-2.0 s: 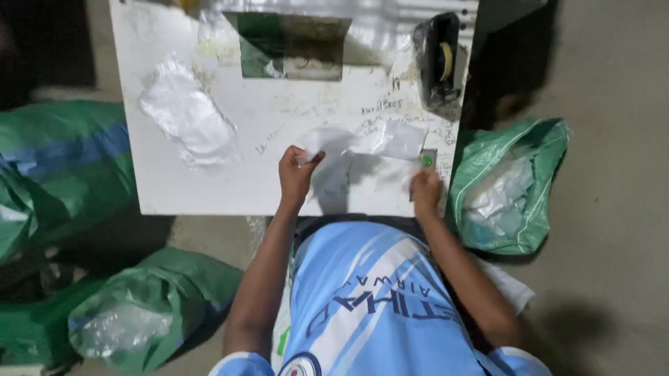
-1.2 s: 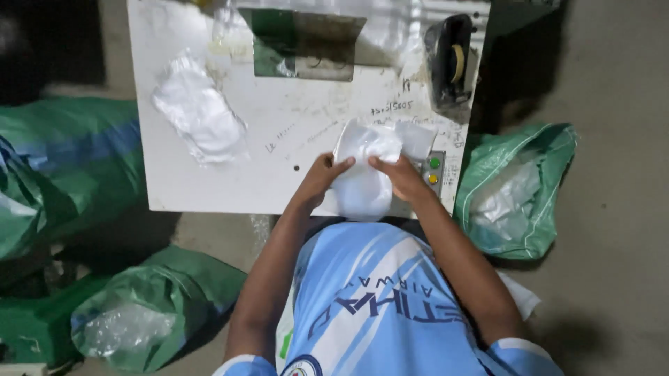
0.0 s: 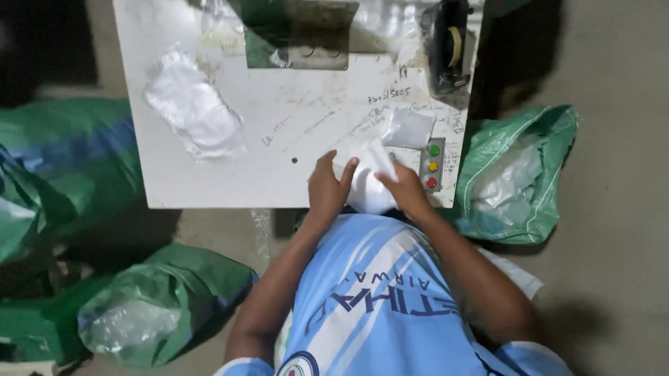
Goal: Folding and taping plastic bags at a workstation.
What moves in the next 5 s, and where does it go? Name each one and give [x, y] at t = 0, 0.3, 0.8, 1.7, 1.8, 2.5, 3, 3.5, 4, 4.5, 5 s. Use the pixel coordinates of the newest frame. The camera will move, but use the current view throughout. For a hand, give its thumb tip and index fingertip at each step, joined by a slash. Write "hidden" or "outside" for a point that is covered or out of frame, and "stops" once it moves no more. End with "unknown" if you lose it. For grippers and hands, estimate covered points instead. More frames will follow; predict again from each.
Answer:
bunch of translucent plastic bags: [369, 182] [359, 166] [375, 164] [370, 160] [368, 159] [349, 155] [361, 185] [354, 156] [364, 153] [367, 161] [362, 190]
single clear plastic bag: hidden hidden [213, 119] [244, 154] [249, 153] [333, 167] [336, 166] [338, 164] [345, 171] [339, 173] [362, 190]
left hand: [355, 156]/[335, 154] [358, 165]/[356, 177] [220, 132]/[220, 138] [262, 165]/[253, 170] [251, 159]/[249, 171] [323, 147]/[330, 158] [351, 146]/[347, 150] [312, 140]/[316, 149] [346, 151]/[346, 155] [328, 155]/[327, 162] [354, 163]/[351, 165]
right hand: [373, 172]/[378, 168] [352, 179]/[356, 164] [372, 161]/[374, 154] [363, 158]/[370, 154] [361, 160]/[367, 157] [345, 158]/[348, 147] [343, 174]/[352, 156] [373, 153]/[376, 139] [370, 154]/[375, 145] [375, 159]/[379, 146] [359, 184]/[360, 172]

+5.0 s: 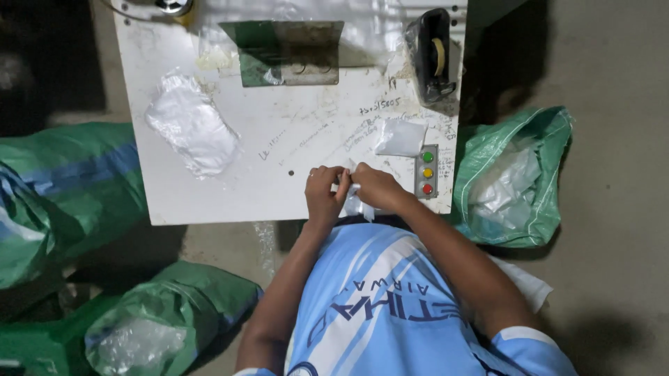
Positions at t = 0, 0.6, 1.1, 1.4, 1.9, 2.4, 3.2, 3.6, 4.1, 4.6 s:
bunch of translucent plastic bags: [358, 198] [352, 176] [347, 194] [348, 182] [338, 169] [355, 176] [342, 180] [344, 183] [401, 179] [401, 179]
single clear plastic bag: [358, 198] [348, 182] [333, 177] [347, 182] [337, 169] [354, 175] [341, 178] [344, 181] hidden hidden
left hand: [348, 171]/[346, 174] [326, 156]/[330, 161] [349, 181]/[346, 181] [341, 165]/[341, 163] [357, 178]/[355, 173] [340, 185]/[338, 167] [337, 168]/[337, 152] [340, 173]/[336, 170] [264, 87]/[271, 89] [228, 5]/[226, 34]
right hand: [355, 192]/[355, 181] [360, 183]/[356, 170] [356, 183]/[356, 163] [345, 179]/[347, 178] [353, 177]/[348, 189] [374, 162]/[371, 161] [345, 187]/[338, 166] [349, 200]/[345, 179] [385, 103]/[396, 87] [348, 40]/[376, 44]

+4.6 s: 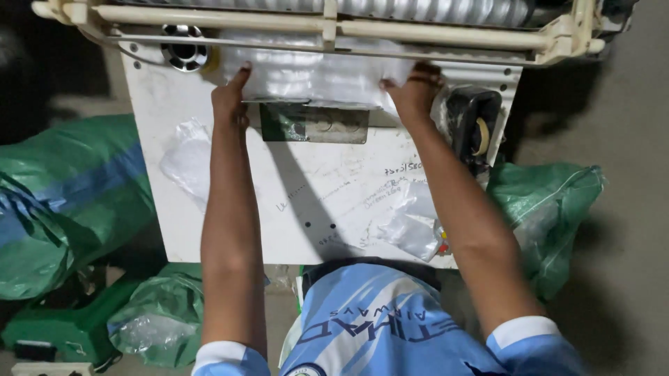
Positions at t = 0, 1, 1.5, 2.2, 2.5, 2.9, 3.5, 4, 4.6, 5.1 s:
bunch of translucent plastic bags: hidden [402, 238] [388, 311] [376, 348] [369, 373] [376, 334] [394, 323] [375, 331] [348, 298] [365, 329]
single clear plastic bag: hidden hidden hidden hidden hidden hidden [226, 205] [260, 219] [336, 251] hidden
left hand: [248, 62]/[244, 84] [376, 235]/[375, 225] [394, 268]/[386, 245] [363, 267]/[349, 251] [370, 278]/[373, 282] [307, 230]/[310, 229] [243, 214]/[245, 216] [274, 226]/[269, 225] [325, 240]/[331, 247] [359, 259]/[354, 263]
right hand: [378, 81]/[408, 86] [401, 217]/[403, 216] [410, 237]/[395, 219] [374, 291]/[385, 280] [355, 290]/[386, 251] [372, 276]/[376, 263] [390, 265]/[400, 250] [379, 266]/[385, 253] [360, 261]/[366, 231] [360, 256]/[364, 239]

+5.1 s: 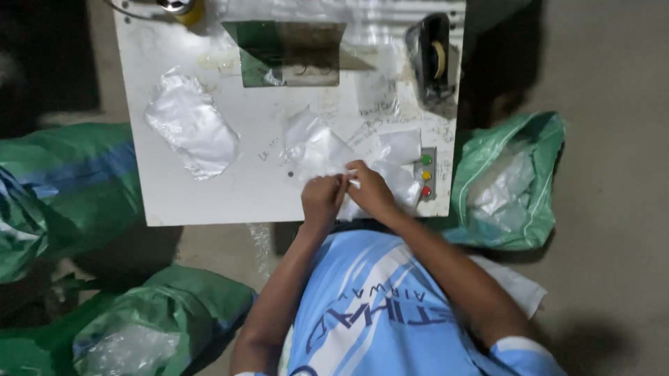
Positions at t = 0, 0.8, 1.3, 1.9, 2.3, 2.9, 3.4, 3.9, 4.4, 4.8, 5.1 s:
bunch of translucent plastic bags: [350, 196] [351, 172] [402, 184] stops
bunch of translucent plastic bags: [316, 146] [316, 146] [321, 153] [356, 184] [354, 196] [345, 192] [347, 179] [360, 173] [322, 179] [341, 172] [350, 198]
single clear plastic bag: hidden hidden hidden hidden hidden hidden hidden [218, 141] [268, 166] [332, 187] hidden
clear empty plastic bag: hidden hidden hidden hidden hidden hidden hidden hidden [247, 165] [246, 189] [246, 189]
left hand: [344, 178]/[340, 184] [378, 194]/[378, 183] [311, 149]/[280, 161] [346, 195]/[339, 188] [351, 210]/[347, 200] [328, 168]/[312, 168] [288, 162]/[291, 163] [222, 143]/[224, 159] [315, 176]/[313, 175] [324, 161]/[330, 167] [338, 163]/[335, 174]
right hand: [345, 182]/[348, 167] [380, 183]/[367, 206] [402, 145]/[401, 140] [364, 139]/[363, 139] [388, 221]/[366, 196] [354, 186]/[357, 177] [344, 184]/[350, 176] [364, 173]/[369, 167] [327, 185]/[332, 173] [341, 175]/[344, 158] [340, 194]/[340, 180]

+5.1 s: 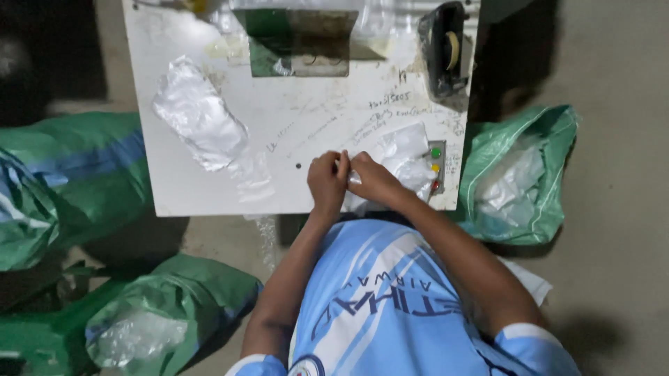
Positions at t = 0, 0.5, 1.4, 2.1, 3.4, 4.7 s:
bunch of translucent plastic bags: [358, 188] [358, 183] [354, 164] [344, 175] [357, 190] [377, 180]
left hand: [345, 153]/[342, 165] [358, 160]/[354, 156] [335, 182]/[331, 176] [337, 166]/[334, 151] [350, 179]/[343, 175] [368, 179]/[369, 179]
right hand: [346, 184]/[347, 171] [357, 165]/[358, 168] [369, 152]/[371, 155] [347, 189]/[337, 169] [360, 177]/[364, 173] [377, 162]/[382, 170]

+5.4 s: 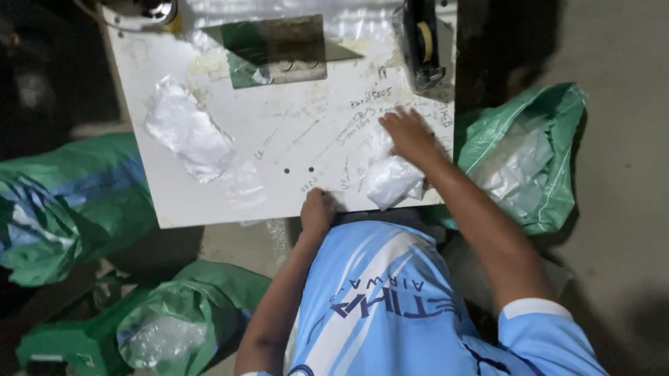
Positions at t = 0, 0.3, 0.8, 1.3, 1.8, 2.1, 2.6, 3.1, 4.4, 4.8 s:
folded white plastic packet: [397, 134] [413, 123] hidden hidden hidden hidden hidden hidden hidden hidden
bunch of translucent plastic bags: [393, 183] [393, 183] [393, 187] [317, 180] [318, 191] [320, 192] [315, 188] [326, 196] [310, 183] [344, 175]
bunch of translucent plastic bags: [401, 139] [414, 125] hidden hidden hidden hidden hidden hidden hidden hidden
left hand: [332, 204]/[322, 195] [304, 179]/[305, 180] [387, 185]/[390, 173] [324, 175]/[313, 165] [322, 193]/[319, 186] [323, 196]/[321, 181] [317, 178]/[320, 177] [326, 187]/[323, 181] [326, 176]/[324, 174] [354, 182]/[353, 182]
right hand: [392, 155]/[381, 123] [407, 129]/[420, 120] [465, 179]/[477, 172] [343, 215]/[326, 185] [338, 200]/[331, 169] [338, 193]/[325, 163] [331, 187]/[327, 164] [335, 187]/[337, 181] [437, 92]/[450, 95] [354, 168]/[366, 178]

